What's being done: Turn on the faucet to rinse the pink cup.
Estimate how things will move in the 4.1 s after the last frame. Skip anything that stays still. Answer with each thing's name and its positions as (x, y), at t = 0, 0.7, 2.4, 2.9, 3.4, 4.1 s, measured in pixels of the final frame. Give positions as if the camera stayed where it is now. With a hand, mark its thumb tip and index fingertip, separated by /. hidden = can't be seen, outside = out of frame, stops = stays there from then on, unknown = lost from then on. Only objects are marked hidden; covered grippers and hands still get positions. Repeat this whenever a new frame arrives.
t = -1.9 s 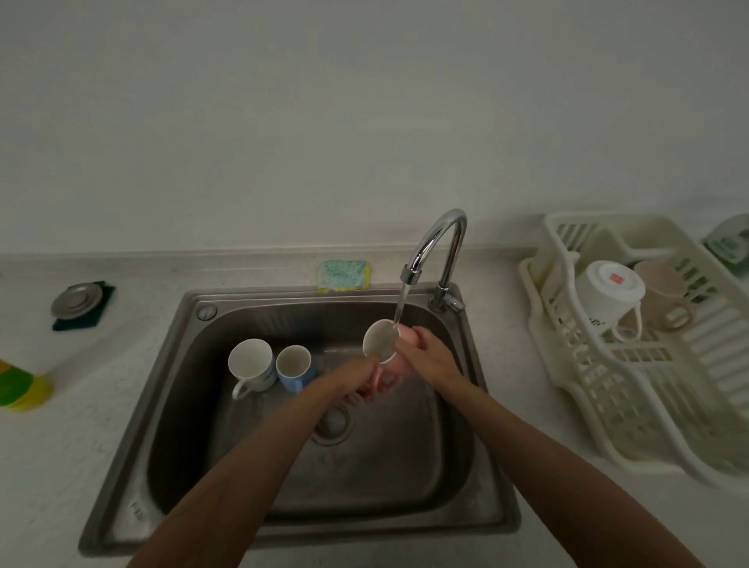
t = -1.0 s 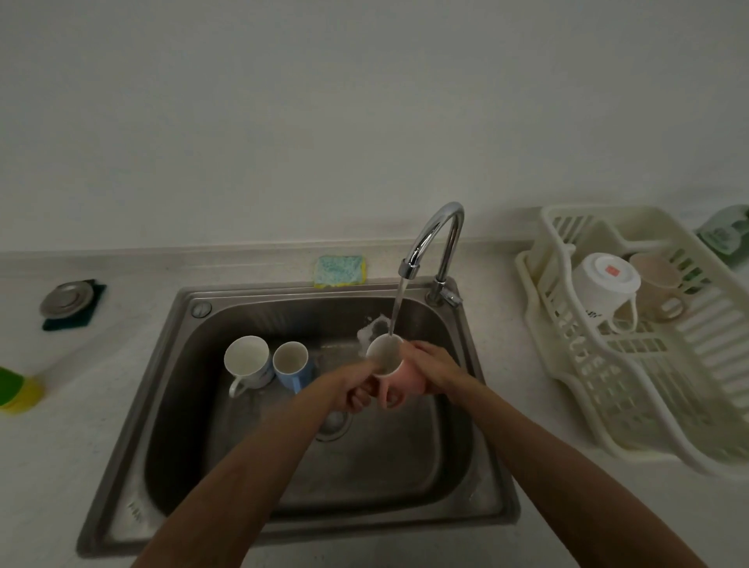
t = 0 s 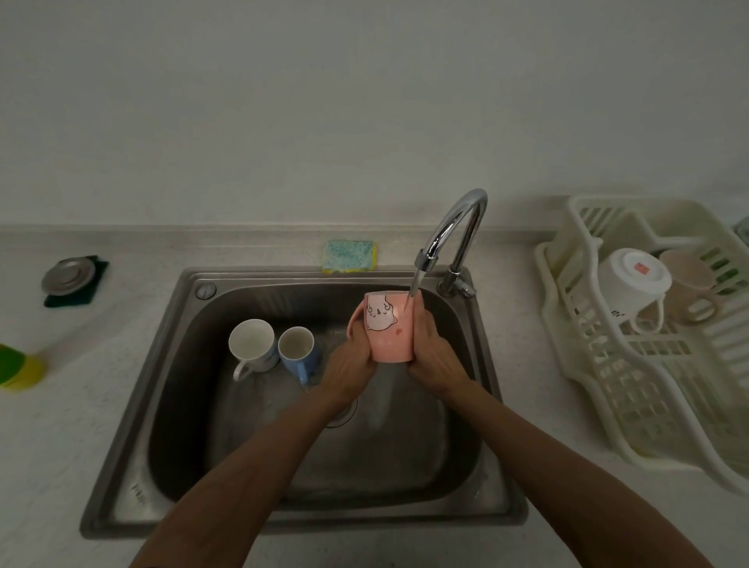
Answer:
pink mug with cartoon print: (389, 327) (393, 348) (389, 345) (370, 346) (384, 338) (407, 341)
left hand: (367, 351)/(360, 303) (378, 341)/(378, 346) (384, 363)/(390, 378) unknown
right hand: (397, 353)/(416, 291) (399, 333)/(406, 325) (398, 342)/(407, 331) (380, 341)/(376, 335) (384, 357)/(396, 342) (411, 331)/(431, 317)

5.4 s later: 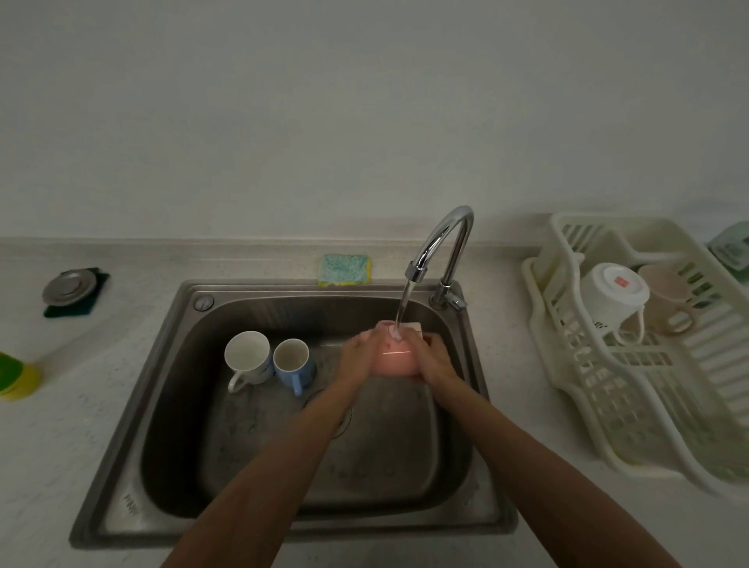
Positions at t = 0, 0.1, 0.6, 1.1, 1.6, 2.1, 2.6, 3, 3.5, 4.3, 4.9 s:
pink mug with cartoon print: (397, 350) (393, 350) (388, 351) (398, 351) (388, 345) (388, 351) (390, 366) (393, 360) (387, 354) (390, 361) (389, 363)
left hand: (381, 327)/(383, 335) (387, 329)/(387, 341) (361, 317)/(384, 336) (389, 337)/(389, 337) (370, 322)/(379, 325) (374, 332)/(373, 332) (372, 321)/(375, 345) (370, 328)/(371, 348) (356, 343)/(369, 351) (365, 354)/(373, 365) (368, 356)/(368, 381)
right hand: (401, 331)/(412, 335) (396, 342)/(415, 325) (396, 347)/(410, 323) (403, 323)/(406, 333) (401, 324)/(392, 343) (395, 328)/(395, 340) (384, 366)/(388, 326) (411, 323)/(402, 326) (412, 367)/(401, 349) (410, 350)/(414, 361) (443, 319)/(442, 300)

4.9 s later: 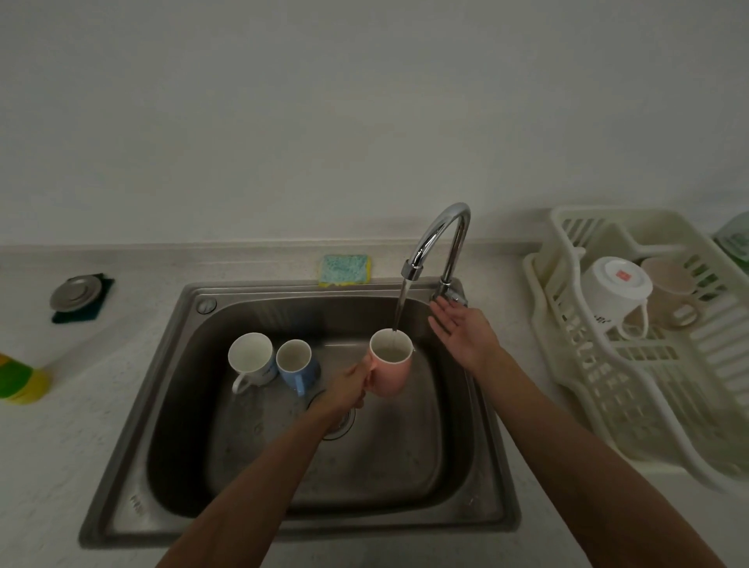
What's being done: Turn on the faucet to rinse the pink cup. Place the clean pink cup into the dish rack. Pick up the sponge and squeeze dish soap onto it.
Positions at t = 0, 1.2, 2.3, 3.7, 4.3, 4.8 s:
pink mug with cartoon print: (390, 362) (377, 367) (441, 347) (679, 328) (686, 340) (686, 340)
left hand: (368, 355)/(369, 381) (347, 387)/(349, 418) (449, 420)/(431, 328) (721, 355)/(704, 295) (550, 316)/(553, 307) (327, 308)/(332, 302)
right hand: (443, 317)/(442, 299) (416, 362)/(383, 372) (411, 367)/(440, 306) (730, 345)/(745, 319) (592, 309)/(586, 297) (372, 315)/(375, 310)

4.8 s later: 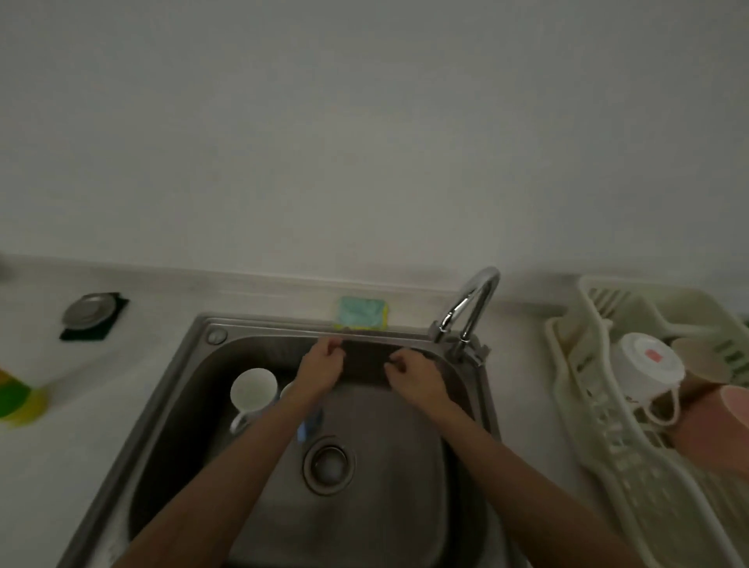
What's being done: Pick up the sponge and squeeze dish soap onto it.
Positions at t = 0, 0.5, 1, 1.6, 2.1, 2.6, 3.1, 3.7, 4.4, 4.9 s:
green and yellow sponge: (363, 313) (361, 311) (247, 405) outside outside outside outside outside outside outside
yellow dish soap bottle with red cap: (12, 397) (12, 397) (12, 397) (12, 397) outside outside (20, 366) (27, 311) (27, 331) (33, 337)
left hand: (340, 354)/(345, 347) (340, 341)/(345, 328) (240, 408)/(236, 400) outside outside outside outside outside outside outside
right hand: (385, 366)/(389, 360) (371, 322)/(376, 321) (271, 400)/(263, 394) outside outside outside outside outside outside outside

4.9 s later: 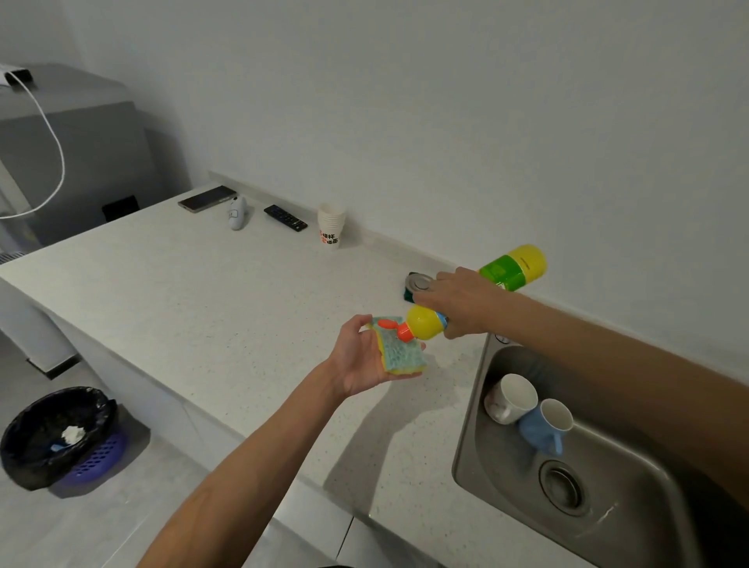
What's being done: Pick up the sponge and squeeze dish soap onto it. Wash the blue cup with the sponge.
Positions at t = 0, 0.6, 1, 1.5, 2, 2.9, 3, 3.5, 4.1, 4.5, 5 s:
green and yellow sponge: (399, 348) (399, 351) (387, 344) (374, 317) (372, 320) (622, 431) (647, 445) (709, 483) (658, 437) (674, 447) (670, 460)
yellow dish soap bottle with red cap: (472, 295) (468, 293) (435, 300) (421, 303) (410, 291) stops
blue mug with cartoon print: (545, 425) (545, 425) (545, 425) (545, 425) (545, 425) (545, 425) (545, 425) (564, 430) (625, 452) (623, 453) (624, 461)
left hand: (379, 320)/(410, 328) (377, 323)/(410, 332) (368, 321)/(401, 328) (358, 294)/(388, 302) (358, 302)/(387, 308) (572, 419)/(584, 430) (569, 441)/(580, 448) (571, 439)/(563, 454) (612, 418)/(624, 440) (619, 411)/(617, 432) (615, 421)/(615, 437)
right hand: (445, 326)/(424, 301) (440, 319)/(419, 297) (421, 316)/(419, 268) (398, 273)/(412, 239) (394, 269)/(432, 235) (630, 437)/(639, 443) (656, 450)/(659, 456) (726, 488)/(717, 484) (649, 432)/(651, 434) (674, 435)/(654, 439) (672, 451)/(654, 450)

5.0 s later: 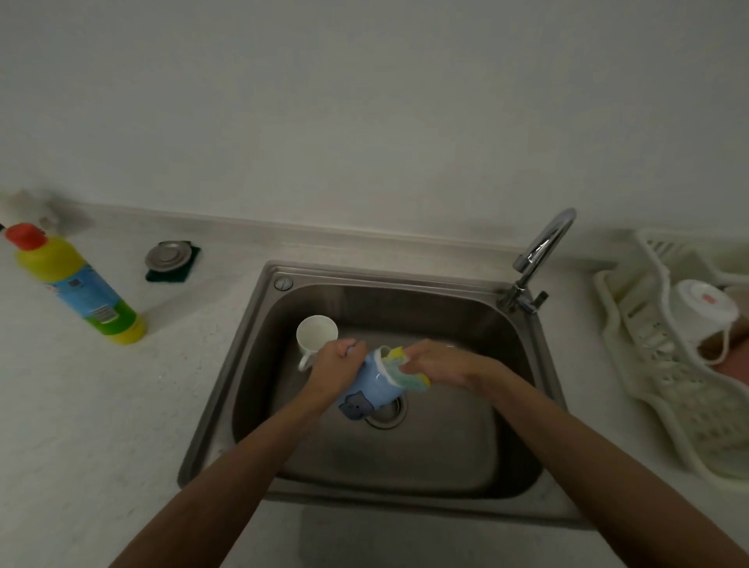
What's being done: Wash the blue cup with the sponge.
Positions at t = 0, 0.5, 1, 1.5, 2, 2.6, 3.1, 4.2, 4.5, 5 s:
green and yellow sponge: (405, 369) (392, 367) (390, 367) (392, 367) (396, 372) (394, 367) (396, 358) (407, 367) (391, 351) (412, 355)
blue mug with cartoon print: (372, 384) (365, 383) (376, 400) (371, 400) (367, 402) (373, 392) (371, 385) (384, 397) (370, 389) (377, 366)
left hand: (361, 346)/(357, 365) (354, 347)/(354, 362) (366, 355)/(360, 372) (359, 363)/(353, 375) (360, 364)/(352, 378) (363, 353)/(356, 370) (361, 345)/(357, 361) (370, 362)/(362, 377) (366, 342)/(365, 362) (349, 333)/(352, 353)
right hand: (400, 362)/(396, 363) (410, 379)/(392, 374) (409, 381)/(391, 376) (409, 372)/(376, 366) (431, 368)/(390, 367) (395, 363)/(392, 363) (403, 368)/(399, 377) (411, 367)/(410, 361) (402, 392)/(396, 372) (405, 359)/(403, 333)

